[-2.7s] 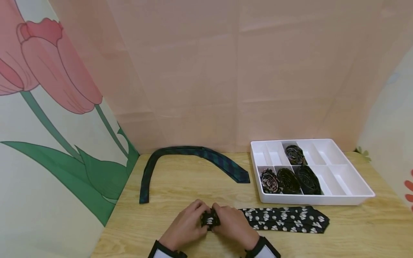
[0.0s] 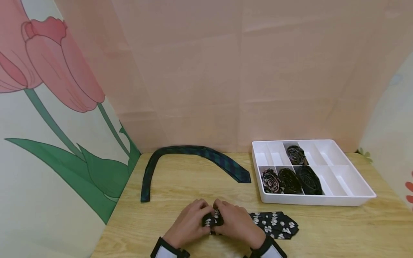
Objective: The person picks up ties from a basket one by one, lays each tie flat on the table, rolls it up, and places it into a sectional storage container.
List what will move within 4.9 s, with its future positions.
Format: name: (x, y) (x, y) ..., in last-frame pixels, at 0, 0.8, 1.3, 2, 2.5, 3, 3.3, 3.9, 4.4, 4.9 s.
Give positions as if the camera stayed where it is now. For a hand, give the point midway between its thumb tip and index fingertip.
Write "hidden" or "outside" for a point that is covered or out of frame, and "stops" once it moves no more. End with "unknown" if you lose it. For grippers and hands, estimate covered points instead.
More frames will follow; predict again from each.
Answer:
black tie with white floral pattern: (258, 220) (219, 223) (220, 222) (221, 222) (222, 223) (224, 224) stops
left hand: (225, 222) (230, 222) (231, 221) (231, 221) (233, 223) (232, 224) (236, 223) stops
right hand: (224, 221) (227, 223) (230, 222) (232, 222) (232, 223) (238, 226) stops

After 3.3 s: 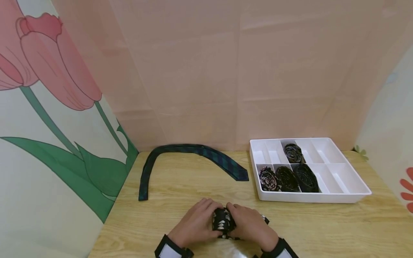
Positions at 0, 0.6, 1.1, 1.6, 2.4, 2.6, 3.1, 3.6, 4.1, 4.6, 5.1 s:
black tie with white floral pattern: (223, 221) (224, 222) (223, 222) (224, 222) (223, 223) (222, 224) (224, 223) (224, 220) (219, 210) stops
left hand: (234, 221) (235, 222) (234, 222) (234, 222) (235, 221) (235, 222) (230, 212) (233, 214) (229, 211) stops
right hand: (237, 224) (236, 223) (237, 222) (236, 223) (235, 223) (232, 222) (237, 221) (234, 220) (232, 212) (233, 210) (229, 209)

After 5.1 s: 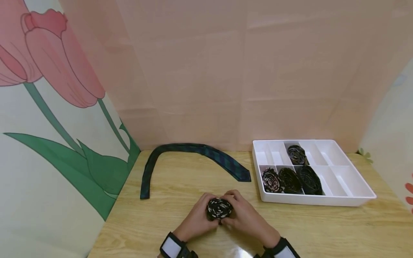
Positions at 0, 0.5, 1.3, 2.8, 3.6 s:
black tie with white floral pattern: (219, 209) (220, 209) (232, 200) (282, 149) (279, 149)
left hand: (230, 209) (231, 208) (227, 189) (275, 187) (275, 189)
right hand: (231, 210) (231, 210) (241, 199) (294, 148) (293, 151)

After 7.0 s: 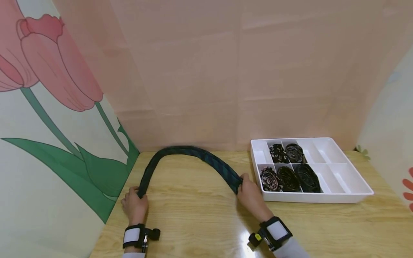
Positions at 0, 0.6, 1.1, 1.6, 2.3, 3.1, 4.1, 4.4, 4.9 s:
green and navy striped tie: (188, 150) (210, 180) (245, 202) (247, 206) (258, 206) (259, 207) (263, 208) (265, 208) (268, 207)
left hand: (151, 192) (155, 189) (157, 187) (161, 190) (166, 192) (174, 192) (182, 199) (185, 200) (190, 196)
right hand: (251, 183) (292, 214) (350, 208) unknown

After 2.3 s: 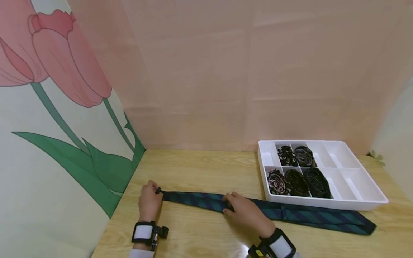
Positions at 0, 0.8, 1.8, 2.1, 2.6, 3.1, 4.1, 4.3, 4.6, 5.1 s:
green and navy striped tie: (263, 209) (265, 210) (269, 211) (271, 211) (274, 211) (275, 211) stops
left hand: (170, 191) (178, 190) (186, 198) (189, 199) (195, 196) (201, 200) (202, 206) (202, 204) (201, 202) (200, 200)
right hand: (234, 206) (233, 208) (211, 204) (197, 203) (200, 205) (204, 201) (209, 205) (210, 204) (211, 201) (214, 201)

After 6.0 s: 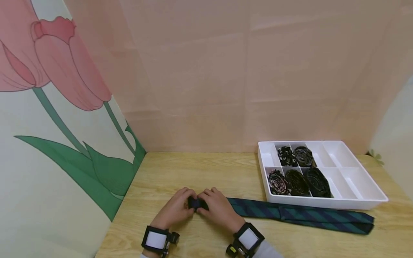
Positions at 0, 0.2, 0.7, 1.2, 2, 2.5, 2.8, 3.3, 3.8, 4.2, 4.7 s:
green and navy striped tie: (279, 212) (280, 212) (281, 213) (282, 213) (279, 215) (279, 215) (280, 216) (281, 216) (278, 217) (276, 217) (271, 217)
left hand: (206, 205) (209, 206) (214, 207) (219, 210) (221, 210) (219, 207) (221, 209) (225, 213) (228, 214) (229, 215) (231, 217)
right hand: (207, 204) (210, 205) (214, 207) (218, 211) (224, 211) (230, 212) (222, 209) (227, 213) (230, 214) (231, 214) (233, 216)

